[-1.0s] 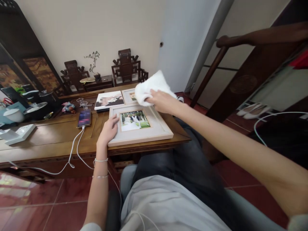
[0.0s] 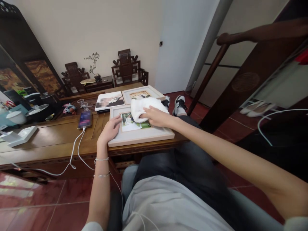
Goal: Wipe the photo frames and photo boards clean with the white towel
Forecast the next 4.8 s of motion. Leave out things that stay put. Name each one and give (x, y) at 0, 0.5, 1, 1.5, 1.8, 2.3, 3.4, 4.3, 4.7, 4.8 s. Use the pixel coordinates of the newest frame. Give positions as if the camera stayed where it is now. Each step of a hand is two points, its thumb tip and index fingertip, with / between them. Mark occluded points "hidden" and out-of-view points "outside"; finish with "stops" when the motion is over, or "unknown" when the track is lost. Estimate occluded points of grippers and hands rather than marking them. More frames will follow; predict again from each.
white towel: (147, 108) (148, 111) (153, 127) (149, 103) (157, 126) (147, 102) (149, 120) (141, 127) (134, 107) (130, 106)
left hand: (119, 124)/(124, 119) (118, 124)/(121, 118) (118, 125)/(121, 118) (115, 124)/(120, 118) (118, 124)/(121, 119) (118, 123)/(121, 117) (119, 124)/(122, 118) (119, 124)/(122, 119) (118, 122)/(120, 114) (118, 121)/(118, 111)
right hand: (150, 119)/(138, 119) (151, 120)/(137, 120) (165, 135)/(148, 140) (150, 112)/(140, 112) (163, 133)/(149, 137) (148, 112)/(137, 110) (149, 125)/(138, 130) (150, 135)/(134, 140) (134, 117)/(121, 117) (130, 116)/(118, 117)

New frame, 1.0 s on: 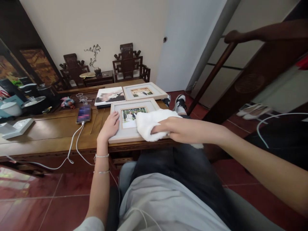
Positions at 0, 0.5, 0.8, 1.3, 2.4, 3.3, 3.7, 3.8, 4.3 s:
white towel: (156, 124) (152, 99) (160, 123) (150, 99) (152, 117) (143, 123) (136, 102) (132, 102) (135, 125)
left hand: (119, 120)/(122, 114) (115, 120)/(121, 113) (119, 120)/(122, 114) (119, 118)/(122, 112) (120, 120)/(123, 114) (119, 120)/(122, 115) (119, 117)/(121, 109) (120, 116)/(119, 106) (119, 117)/(122, 113)
right hand: (168, 132)/(150, 137) (152, 109)/(142, 108) (167, 131)/(151, 134) (150, 109)/(138, 106) (152, 122)/(139, 126) (153, 132)/(136, 137) (136, 113)/(122, 113) (132, 112)/(119, 113) (139, 135)/(128, 141)

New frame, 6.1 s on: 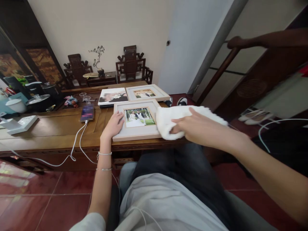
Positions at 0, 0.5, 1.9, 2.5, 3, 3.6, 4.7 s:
white towel: hidden (164, 100) (165, 107) (178, 127) (165, 106) (146, 125) (162, 122)

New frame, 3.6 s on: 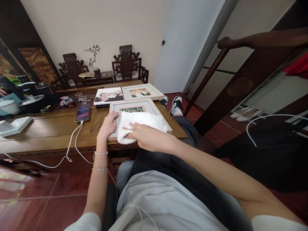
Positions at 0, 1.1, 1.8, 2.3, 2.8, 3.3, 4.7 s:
white towel: (140, 125) (155, 121) (149, 111) (145, 105) (146, 123) (142, 100) (137, 119)
right hand: (142, 138)/(128, 140) (159, 128)/(147, 132) unknown

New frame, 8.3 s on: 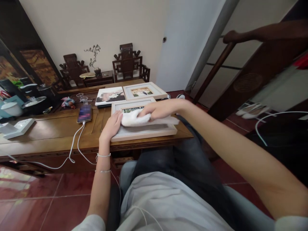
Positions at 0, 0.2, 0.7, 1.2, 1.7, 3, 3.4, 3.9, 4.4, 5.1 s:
white towel: (142, 118) (147, 91) (137, 116) (137, 103) (145, 125) (137, 108) (139, 99) (148, 122) (154, 102) (158, 96)
right hand: (151, 120)/(140, 127) (153, 93)/(142, 92) (140, 126)/(130, 131) (136, 112)/(125, 114) (158, 124)/(148, 133) (145, 115)/(130, 117) (142, 105)/(129, 107) (157, 128)/(147, 136) (156, 109)/(147, 112) (161, 101)/(149, 102)

